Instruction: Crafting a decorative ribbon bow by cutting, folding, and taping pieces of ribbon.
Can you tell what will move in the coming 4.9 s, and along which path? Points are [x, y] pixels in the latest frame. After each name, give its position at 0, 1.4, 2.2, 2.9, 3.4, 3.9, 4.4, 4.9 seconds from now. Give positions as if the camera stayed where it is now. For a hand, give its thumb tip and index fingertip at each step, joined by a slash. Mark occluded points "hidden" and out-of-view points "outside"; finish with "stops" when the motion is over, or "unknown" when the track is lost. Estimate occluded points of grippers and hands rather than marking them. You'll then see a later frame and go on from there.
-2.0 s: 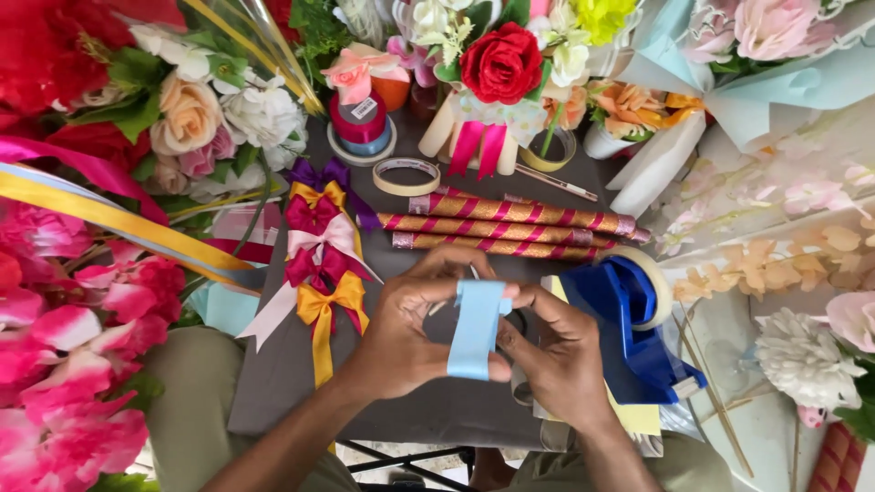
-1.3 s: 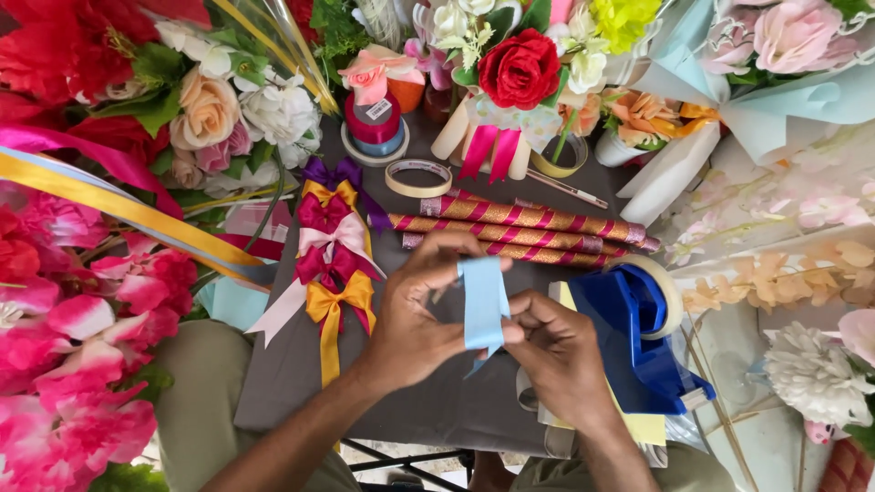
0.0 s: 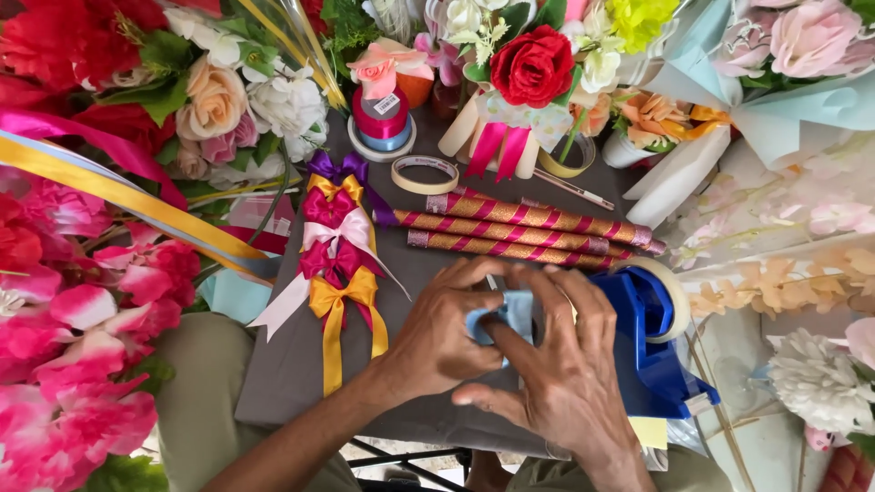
light blue satin ribbon: [503, 318] [488, 298] [509, 317] [496, 319] [501, 330] [493, 323] stops
left hand: [498, 349]/[518, 314] [518, 331]/[512, 268] [514, 343]/[496, 322] [520, 352]/[514, 327] [527, 366]/[518, 334] [508, 350]/[498, 333] [493, 348]/[482, 341] [502, 348]/[496, 333]
right hand: [454, 396]/[489, 326] [496, 339]/[498, 345] [517, 305]/[523, 297] [505, 327]/[503, 304] [506, 317]/[516, 345] [495, 334]/[499, 319] [491, 332]/[508, 336] [490, 332]/[493, 304]

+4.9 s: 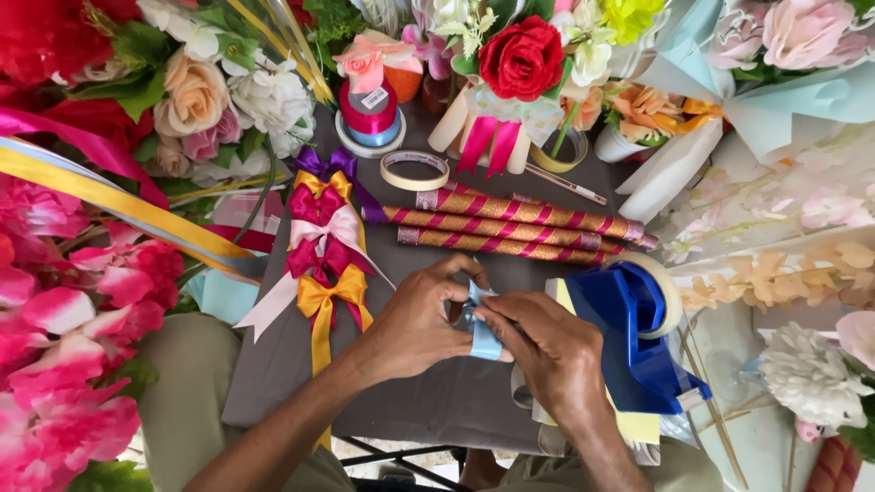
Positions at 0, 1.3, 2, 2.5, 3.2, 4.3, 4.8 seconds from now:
light blue satin ribbon: [481, 324] [487, 319] [484, 319] [483, 333] [480, 330] [474, 287] [474, 286]
left hand: [494, 345]/[488, 330] [492, 339]/[484, 327] [486, 333]/[481, 329] [476, 347]/[477, 339] [481, 350]/[475, 339] [485, 301]/[478, 303] [490, 299]/[482, 289]
right hand: [481, 329]/[484, 301] [484, 345]/[494, 335] [488, 345]/[486, 334] [486, 359]/[488, 325] [485, 348]/[473, 339] [511, 307]/[506, 297] [491, 307]/[502, 303]

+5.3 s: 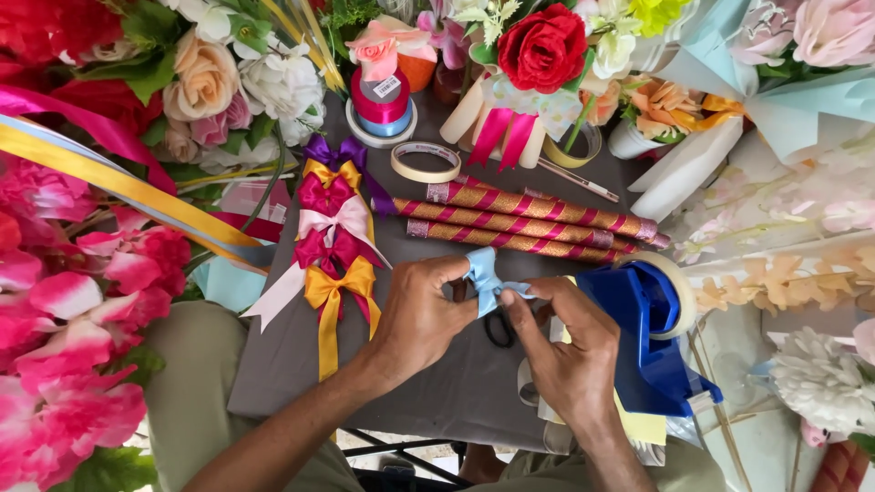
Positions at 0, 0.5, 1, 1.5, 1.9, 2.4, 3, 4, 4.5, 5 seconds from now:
light blue satin ribbon: [485, 283] [477, 276] [494, 294] [490, 295] [484, 295] [485, 302] [493, 311] [491, 310] [495, 311] [490, 302]
left hand: [500, 289]/[457, 304] [502, 300]/[494, 263] [498, 309]/[513, 263] [513, 329]/[514, 279] [503, 333]/[512, 267] [501, 341]/[515, 277] [508, 346]/[502, 316] [504, 351]/[521, 288] [504, 352]/[518, 299] [507, 334]/[510, 302]
right hand: [507, 302]/[516, 298] [548, 296]/[558, 302] [514, 319]/[509, 305] [518, 322]/[509, 319] [537, 318]/[529, 311] [529, 327]/[514, 299] [510, 328]/[505, 336] [508, 323]/[504, 328] [515, 334]/[508, 336] [527, 305]/[513, 295]

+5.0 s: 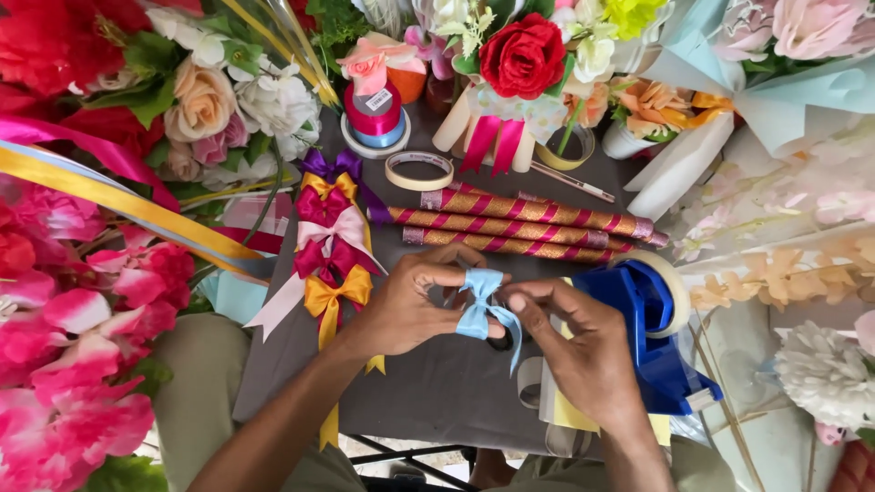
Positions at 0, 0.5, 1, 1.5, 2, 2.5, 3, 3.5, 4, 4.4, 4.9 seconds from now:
light blue satin ribbon: [481, 303] [483, 298] [486, 296] [477, 286] [468, 269] [486, 283] [470, 302] [475, 281] [490, 282] [487, 274] [476, 281]
left hand: [498, 335]/[500, 303] [503, 313]/[504, 272] [492, 310]/[497, 289] [486, 298]/[488, 259] [490, 285]/[483, 270] [472, 265]/[489, 274] [490, 288]/[487, 306] [469, 255]/[459, 246] [489, 295]/[487, 278] [488, 287]/[489, 266] [484, 271]/[488, 275]
right hand: [516, 305]/[504, 297] [498, 298]/[495, 302] [488, 302]/[493, 310] [489, 291]/[486, 290] [479, 302]/[483, 294] [500, 310]/[506, 316] [504, 303]/[502, 282] [510, 290]/[507, 279] [508, 288]/[510, 272] [506, 291]/[514, 263] [493, 294]/[501, 281]

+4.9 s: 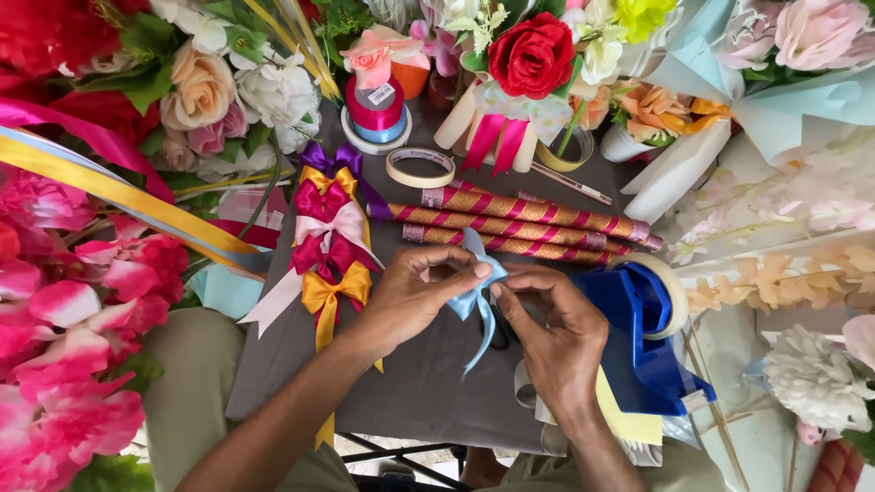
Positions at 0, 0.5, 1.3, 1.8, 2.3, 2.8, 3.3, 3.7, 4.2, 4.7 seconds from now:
left hand: [486, 272]/[490, 275] [489, 278]/[490, 281] [486, 268]/[486, 283] [489, 273]/[491, 269] [489, 272]/[493, 282] [485, 271]/[481, 260] [488, 276]/[488, 265] [487, 273]/[483, 254] [488, 275]/[478, 241] [486, 283]/[477, 240]
right hand: [496, 295]/[504, 281] [496, 295]/[501, 281] [494, 294]/[500, 274] [494, 294]/[497, 289] [494, 295]/[501, 279] [481, 305]/[492, 300] [487, 298]/[494, 292] [481, 305]/[499, 315] [480, 306]/[494, 317] [492, 308]/[484, 343]

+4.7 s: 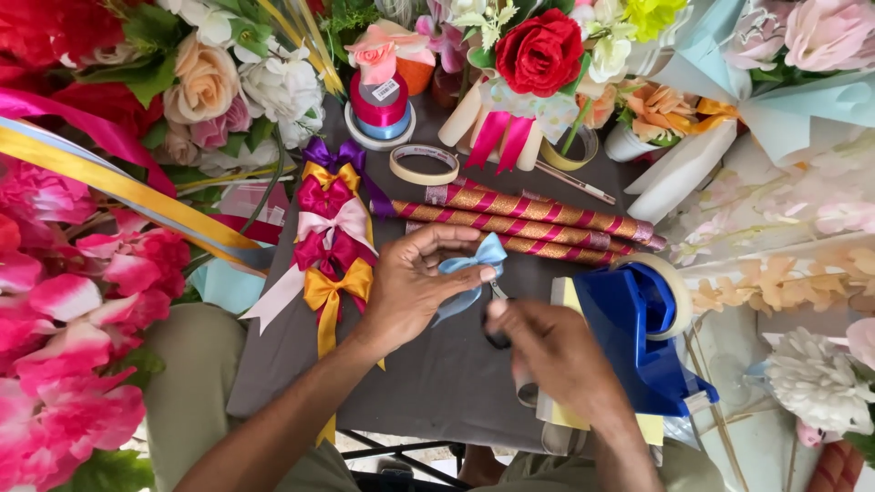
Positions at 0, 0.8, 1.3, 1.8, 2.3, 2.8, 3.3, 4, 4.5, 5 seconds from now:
light blue satin ribbon: [481, 262] [486, 283] [489, 283] [490, 299] [495, 290] [491, 276] [506, 273] [515, 267] [504, 255] [508, 261]
left hand: [490, 281]/[481, 238] [496, 277]/[493, 269] [498, 270]/[497, 269] [495, 273]/[493, 275] [491, 271]/[493, 266] [475, 248]/[478, 251] [505, 307]/[496, 276] [502, 296]/[500, 285] [495, 281]/[495, 281] [494, 282]/[496, 277]
right hand: [496, 307]/[486, 341] [502, 292]/[509, 292] [500, 283]/[505, 276] [496, 280]/[499, 278] [505, 280]/[509, 281] [510, 275]/[505, 273] [529, 269]/[525, 267] [534, 265]/[538, 265] [496, 299]/[507, 280] [502, 297]/[512, 287]

